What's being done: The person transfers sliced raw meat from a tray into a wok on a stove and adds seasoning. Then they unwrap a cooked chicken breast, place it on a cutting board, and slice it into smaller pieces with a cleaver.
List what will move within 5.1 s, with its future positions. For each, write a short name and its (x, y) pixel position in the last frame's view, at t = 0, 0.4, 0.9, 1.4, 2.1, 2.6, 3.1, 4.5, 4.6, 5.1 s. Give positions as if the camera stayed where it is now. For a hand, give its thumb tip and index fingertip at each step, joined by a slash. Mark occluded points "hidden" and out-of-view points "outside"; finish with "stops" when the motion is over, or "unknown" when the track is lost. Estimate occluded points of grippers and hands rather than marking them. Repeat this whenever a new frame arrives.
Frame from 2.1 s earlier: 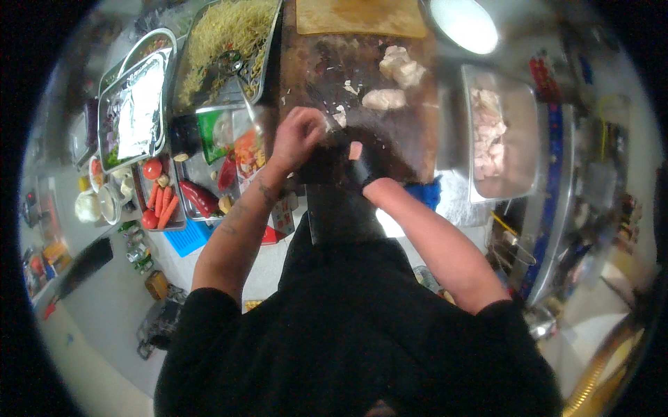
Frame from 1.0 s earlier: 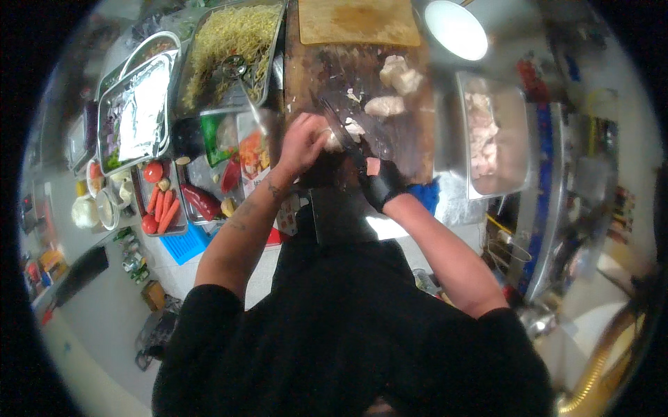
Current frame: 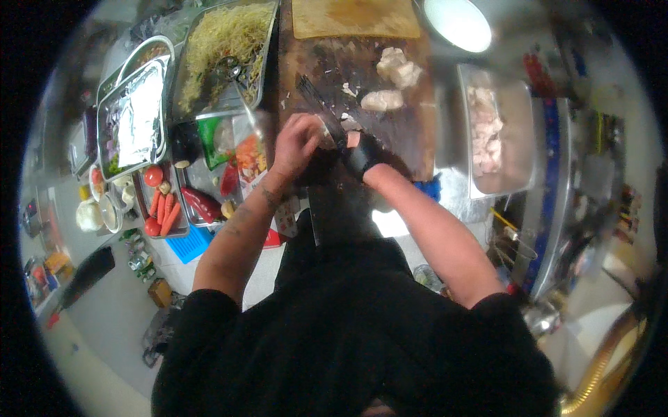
dark cleaver: (319, 106) (329, 122) (317, 109) (317, 116) (327, 123) (317, 112) (317, 114) (323, 125) (316, 118) (306, 105)
right hand: (335, 141)/(329, 134) (347, 154)/(337, 139) (331, 150)/(334, 133) (330, 154)/(331, 140) (344, 156)/(339, 150) (334, 152)/(333, 140) (330, 152)/(331, 141) (333, 156)/(329, 140) (327, 153)/(327, 138) (319, 128)/(324, 121)

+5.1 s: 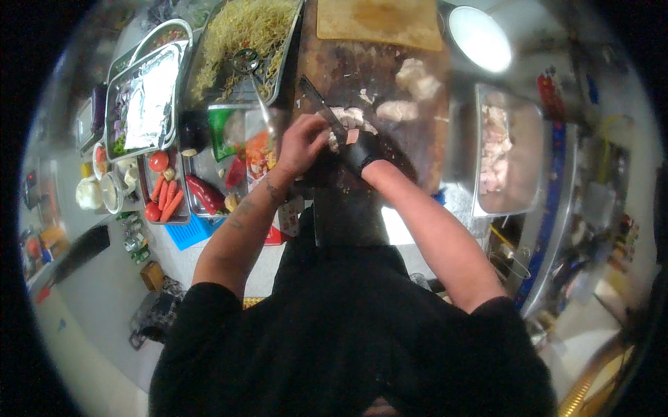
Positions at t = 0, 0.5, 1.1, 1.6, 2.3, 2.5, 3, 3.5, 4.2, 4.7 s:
dark cleaver: (320, 106) (347, 130) (350, 129) (355, 135) (353, 134) (349, 128) (378, 135) (381, 102) (339, 82) (346, 136)
left hand: (325, 134)/(324, 125) (323, 131)/(321, 123) (324, 123)/(323, 115) (323, 119)/(326, 117) (326, 122)/(327, 118) (326, 124)/(327, 117) (348, 127)/(353, 120) (355, 114)/(357, 110) (327, 117)/(328, 110) (336, 159)/(324, 137)
right hand: (332, 131)/(337, 125) (359, 164)/(357, 159) (359, 164)/(354, 162) (362, 170)/(359, 167) (360, 168)/(357, 169) (356, 161)/(355, 166) (380, 156)/(385, 162) (373, 135)/(381, 137) (348, 124)/(354, 121) (357, 165)/(355, 154)

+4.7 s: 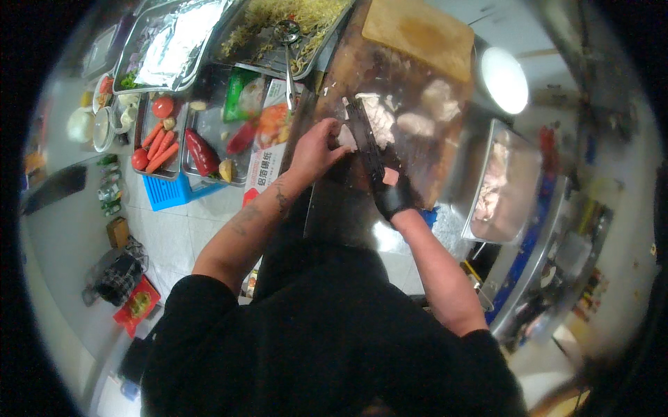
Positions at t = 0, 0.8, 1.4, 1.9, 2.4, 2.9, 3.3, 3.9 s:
dark cleaver: (362, 132) (369, 136) (366, 144) (373, 143) (367, 148) (359, 144) (350, 133) (345, 119)
left hand: (345, 152)/(339, 128) (348, 148)/(343, 131) (352, 149)/(353, 138) (353, 149)/(351, 137) (345, 148)/(345, 132) (338, 147)/(339, 134) stops
right hand: (366, 162)/(366, 152) (377, 168)/(369, 149) (373, 169)/(371, 152) (376, 176)/(373, 170) (372, 190)/(371, 193) (361, 182)/(359, 184) (349, 169)/(346, 164) (343, 160)/(345, 159)

